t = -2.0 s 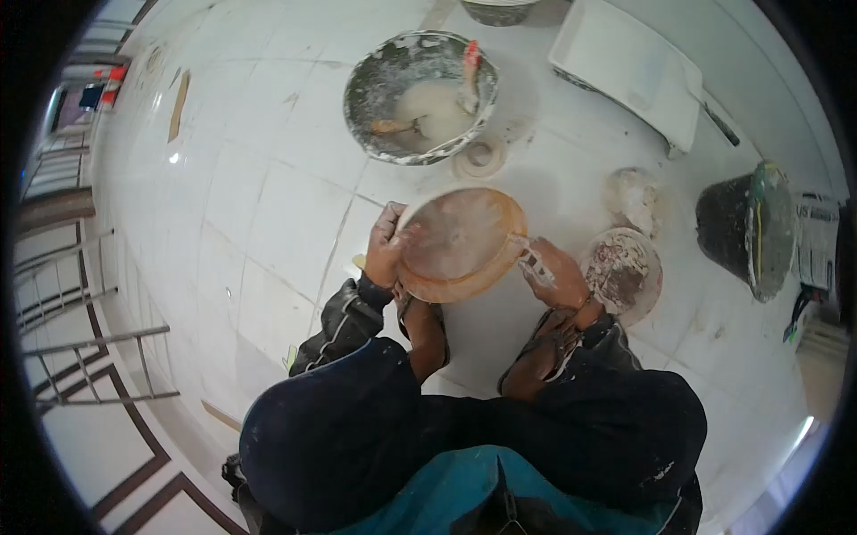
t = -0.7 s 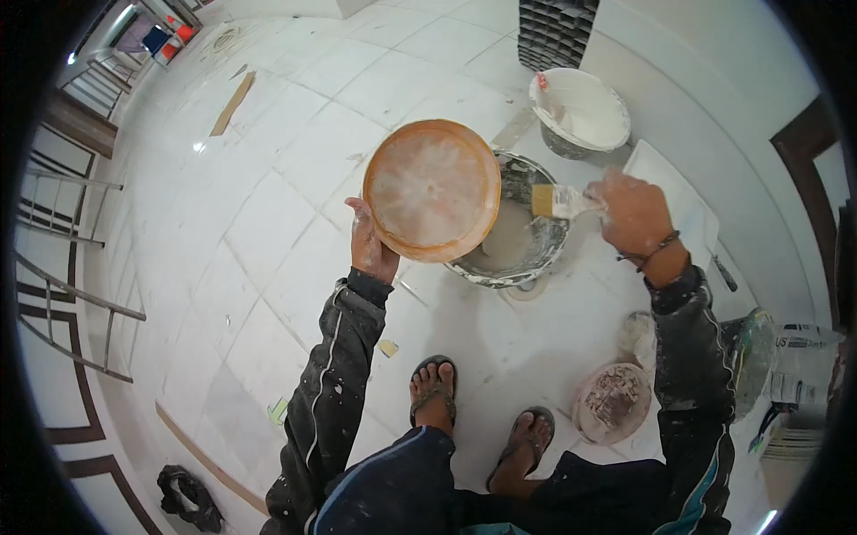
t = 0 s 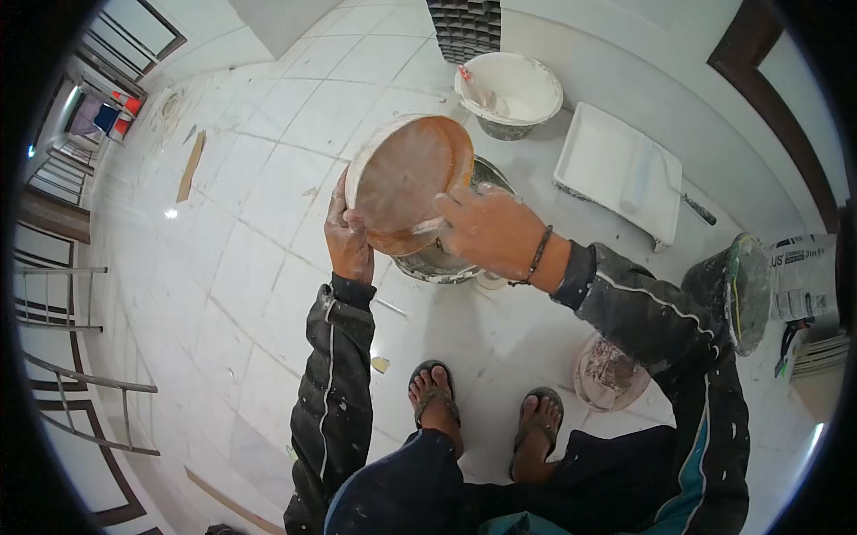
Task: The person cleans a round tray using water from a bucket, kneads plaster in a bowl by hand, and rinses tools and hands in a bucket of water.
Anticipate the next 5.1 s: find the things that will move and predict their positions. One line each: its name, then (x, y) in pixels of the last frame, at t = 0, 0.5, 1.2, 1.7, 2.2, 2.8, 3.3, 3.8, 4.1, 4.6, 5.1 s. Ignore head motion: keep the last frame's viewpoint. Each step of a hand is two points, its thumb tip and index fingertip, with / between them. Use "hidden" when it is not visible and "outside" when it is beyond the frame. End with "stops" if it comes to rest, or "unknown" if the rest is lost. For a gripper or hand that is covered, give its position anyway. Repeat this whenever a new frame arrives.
round orange tray: (410, 183) (408, 181) (451, 169) (448, 175) (445, 174) (368, 199) (498, 273) (444, 140) (545, 202) (513, 264) (520, 320)
small white-handled paintbrush: (428, 227) (459, 139) (433, 197) (454, 209) (455, 236) hidden hidden (635, 403) (623, 398) stops
left hand: (354, 215)/(354, 170) (383, 185)/(357, 165) (419, 198)/(396, 170) (409, 204)/(385, 176) (419, 214)/(385, 180) (312, 250)/(276, 238) (474, 324)/(486, 309) (364, 150)/(387, 134) (479, 163)/(503, 160) (493, 240)/(472, 214) (496, 307)/(473, 284)
right hand: (463, 237)/(452, 229) (501, 163)/(498, 157) (478, 213)/(479, 211) (524, 202)/(517, 203) (524, 226)/(519, 225) (484, 247)/(481, 241) (587, 393)/(584, 387) (655, 415)/(664, 408) (759, 343)/(763, 334) (725, 302)/(726, 297) (742, 282)/(734, 293)

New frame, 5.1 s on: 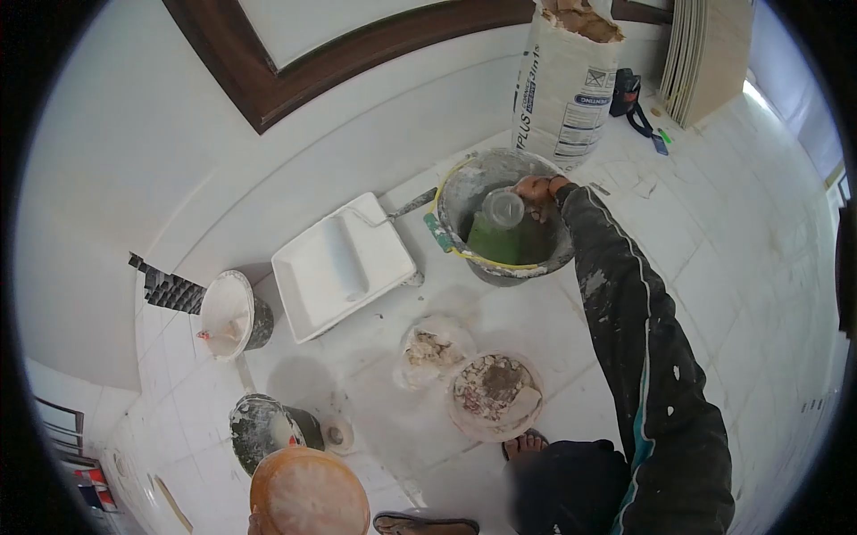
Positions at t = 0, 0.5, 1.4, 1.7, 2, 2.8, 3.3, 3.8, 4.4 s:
round orange tray: (309, 496) (305, 491) (278, 442) (353, 373) (425, 358) (475, 362) (483, 363) (469, 364) (469, 365)
clear plastic measuring cup: (503, 209) (524, 225) (494, 198) (517, 194) (539, 254) (524, 374) (528, 366) (533, 266) (507, 230)
left hand: (265, 516)/(270, 501) (257, 510)/(266, 497) (220, 459)/(242, 435) (291, 400)/(302, 382) (366, 385)/(376, 372) (425, 382)/(437, 368) (442, 383)/(448, 367) (436, 387)/(431, 367) (427, 384)/(430, 372)
right hand: (511, 193)/(520, 206) (507, 205)/(517, 194) (518, 217)/(514, 204) (535, 213)/(539, 197) (569, 259)/(580, 240) (546, 374)/(534, 350) (551, 371)/(542, 340) (565, 273)/(570, 253) (520, 239)/(524, 229)

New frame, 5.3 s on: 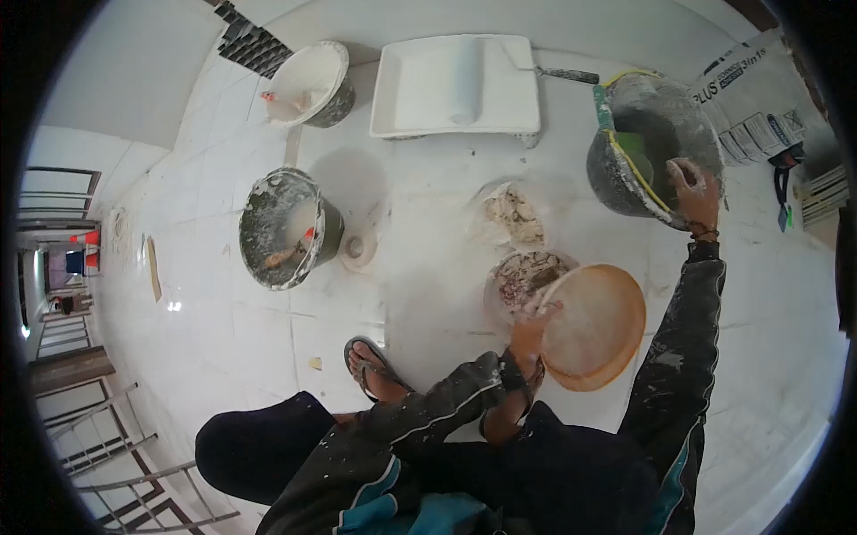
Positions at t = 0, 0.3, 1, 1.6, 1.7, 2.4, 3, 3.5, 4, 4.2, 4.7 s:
round orange tray: (591, 326) (598, 370) (568, 366) (540, 277) (523, 259) (297, 286) (313, 319) (358, 314) (426, 315) (441, 313) (457, 295)
left hand: (559, 320)/(558, 302) (573, 349)/(572, 331) (536, 351)/(540, 330) (487, 261)/(497, 250) (471, 239)/(483, 228) (224, 269)/(270, 243) (258, 312)/(285, 286) (301, 313)/(318, 298) (375, 293)/(393, 288) (394, 288)/(410, 286) (406, 274)/(422, 268)
right hand: (671, 168)/(671, 163) (674, 167)/(675, 162) (677, 164)/(682, 181) (681, 164)/(680, 165) (680, 165)/(681, 165) (683, 168)/(684, 166) (674, 170)/(678, 166) (682, 165)/(680, 161) (677, 163)/(678, 162) (681, 163)/(681, 162) (714, 231)/(717, 222)

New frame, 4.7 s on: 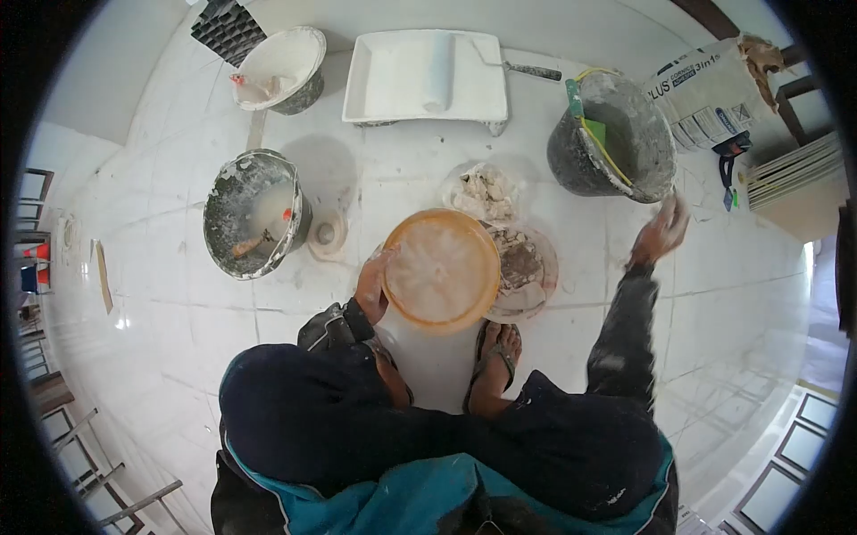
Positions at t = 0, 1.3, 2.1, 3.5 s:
round orange tray: (439, 270) (443, 209) (501, 138) (808, 273)
left hand: (389, 251)/(402, 246) (384, 197)/(400, 190) (461, 114)/(461, 103) (818, 285)/(797, 270)
right hand: (671, 199)/(672, 193) (533, 345)/(535, 338) (546, 314)/(548, 308) (815, 311)/(811, 303)

